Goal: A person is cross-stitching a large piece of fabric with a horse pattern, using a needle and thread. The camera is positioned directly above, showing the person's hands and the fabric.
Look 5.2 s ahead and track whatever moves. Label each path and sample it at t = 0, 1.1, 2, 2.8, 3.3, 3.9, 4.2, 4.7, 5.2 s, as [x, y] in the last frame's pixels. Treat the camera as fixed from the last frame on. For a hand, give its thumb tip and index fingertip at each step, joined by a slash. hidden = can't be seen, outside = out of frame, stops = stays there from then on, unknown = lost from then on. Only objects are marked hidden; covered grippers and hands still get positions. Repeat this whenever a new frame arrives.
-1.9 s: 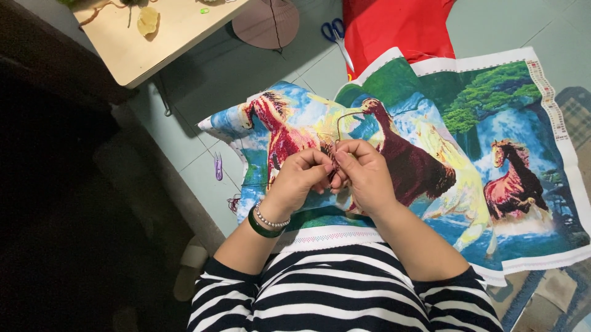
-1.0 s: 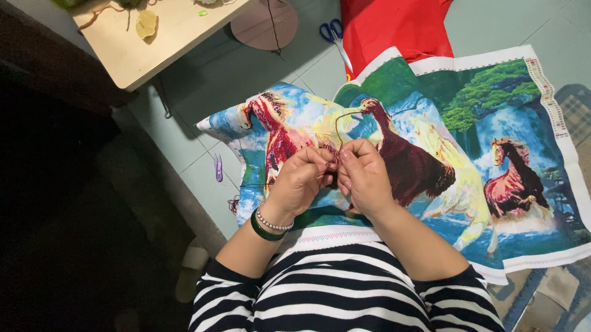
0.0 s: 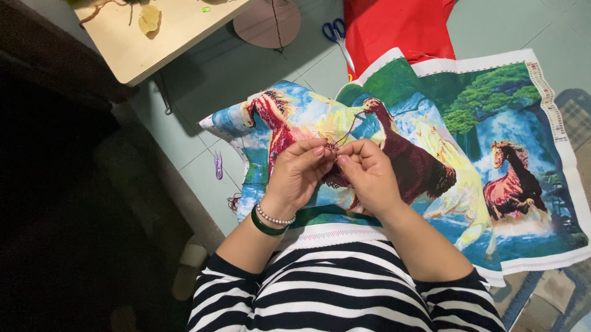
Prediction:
left hand: [323, 150]/[323, 141] [317, 148]/[321, 136] [329, 156]/[327, 136] [335, 158]/[330, 136] [334, 160]/[330, 137] stops
right hand: [338, 158]/[339, 153] [339, 157]/[341, 159] [339, 159]/[340, 162] stops

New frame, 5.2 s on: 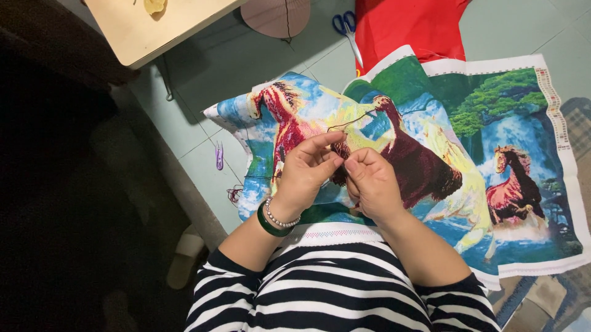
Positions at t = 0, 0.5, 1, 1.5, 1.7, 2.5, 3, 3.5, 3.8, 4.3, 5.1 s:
dark embroidery thread: [337, 147] [339, 147] [340, 147] [341, 153] [340, 153] [341, 153] [342, 156] [346, 156] stops
left hand: [343, 161]/[338, 131] [342, 161]/[337, 131] [341, 161]/[339, 132] [340, 160]/[337, 132] [340, 161]/[337, 134] [339, 165]/[343, 139] [341, 170]/[348, 140] stops

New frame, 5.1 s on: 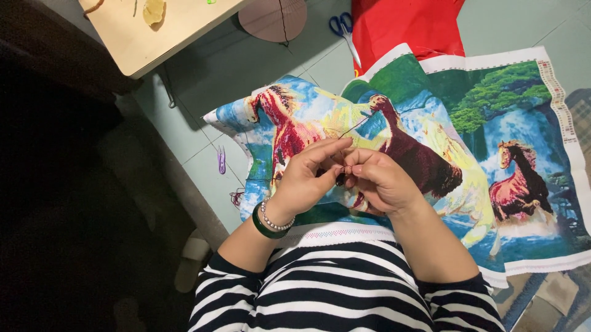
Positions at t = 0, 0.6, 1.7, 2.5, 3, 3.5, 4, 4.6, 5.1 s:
dark embroidery thread: [345, 159] [351, 155] [356, 148] [352, 144] [354, 144] [368, 149] [374, 152] [377, 156] [370, 156]
left hand: [341, 171]/[349, 139] [342, 165]/[349, 136] [342, 161]/[356, 136] [341, 153]/[340, 138] [339, 152]/[337, 145] [350, 161]/[357, 156] [357, 171]/[363, 146] [345, 166]/[355, 160] [321, 161]/[330, 161]
right hand: [351, 168]/[348, 168] [363, 159]/[361, 156] [365, 148]/[363, 145] [365, 154]/[366, 153] [369, 157]/[368, 153] [375, 147]/[385, 140] [392, 137]/[402, 140] [417, 130]/[430, 129] [418, 136]/[428, 138]

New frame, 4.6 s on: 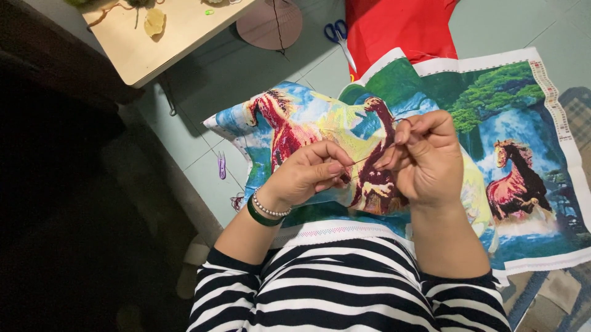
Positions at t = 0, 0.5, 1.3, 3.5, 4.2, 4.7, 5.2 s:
dark embroidery thread: [371, 156] [364, 157] [364, 158] [398, 140] [401, 134] [382, 137] [372, 139]
left hand: [340, 167]/[350, 160] [317, 163]/[326, 163] [310, 168]/[317, 166] [249, 182]/[249, 190] [251, 179]/[255, 187] [256, 203]/[240, 153] [175, 165]/[223, 139]

